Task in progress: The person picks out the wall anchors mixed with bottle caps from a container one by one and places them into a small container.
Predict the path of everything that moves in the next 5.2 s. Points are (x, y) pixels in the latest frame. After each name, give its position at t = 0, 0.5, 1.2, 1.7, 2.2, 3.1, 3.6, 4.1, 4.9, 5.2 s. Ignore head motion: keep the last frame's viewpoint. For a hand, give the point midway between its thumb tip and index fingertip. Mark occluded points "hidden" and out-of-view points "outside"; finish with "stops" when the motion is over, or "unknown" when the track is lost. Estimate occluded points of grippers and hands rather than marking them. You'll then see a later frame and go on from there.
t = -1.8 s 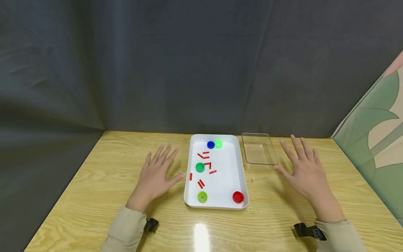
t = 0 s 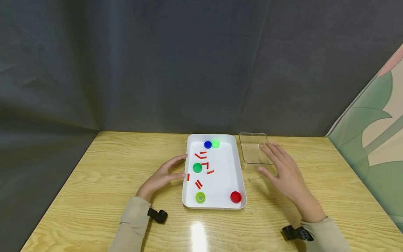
red wall anchor: (210, 172) (210, 172) (210, 172) (210, 172) (210, 172) (210, 172) (210, 174) (210, 169) (219, 159) (226, 157)
right hand: (263, 156) (255, 159) (233, 164) (222, 167) (217, 170) (215, 174) (215, 175) (215, 170) (224, 161) (231, 158)

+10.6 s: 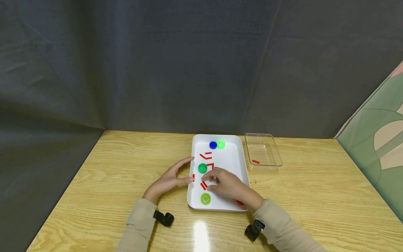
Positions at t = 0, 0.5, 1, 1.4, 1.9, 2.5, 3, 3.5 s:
red wall anchor: (205, 184) (205, 185) (206, 182) (207, 181) (213, 176) (226, 171) (236, 164) (245, 158)
right hand: (209, 185) (209, 186) (210, 184) (211, 183) (216, 179) (230, 174) (240, 167) (249, 160)

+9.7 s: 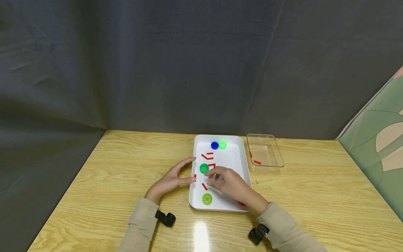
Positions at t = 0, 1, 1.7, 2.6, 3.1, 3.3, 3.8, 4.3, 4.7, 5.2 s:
red wall anchor: (205, 187) (205, 187) (205, 187) (209, 182) (216, 174) (220, 172) (229, 164) (237, 159) (244, 156) (251, 155)
right hand: (211, 181) (208, 189) (208, 189) (213, 185) (220, 177) (223, 175) (233, 166) (242, 161) (248, 158) (255, 156)

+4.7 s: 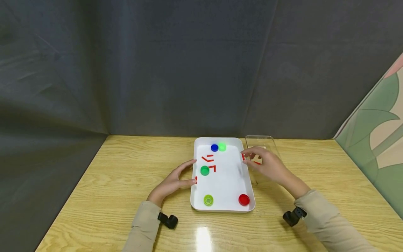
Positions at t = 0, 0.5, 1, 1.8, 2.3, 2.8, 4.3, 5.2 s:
red wall anchor: (243, 157) (250, 155) (257, 154) (257, 151) (256, 149) (253, 155) stops
right hand: (247, 159) (254, 157) (260, 155) (261, 151) (261, 150) (260, 150) (244, 160) (226, 167)

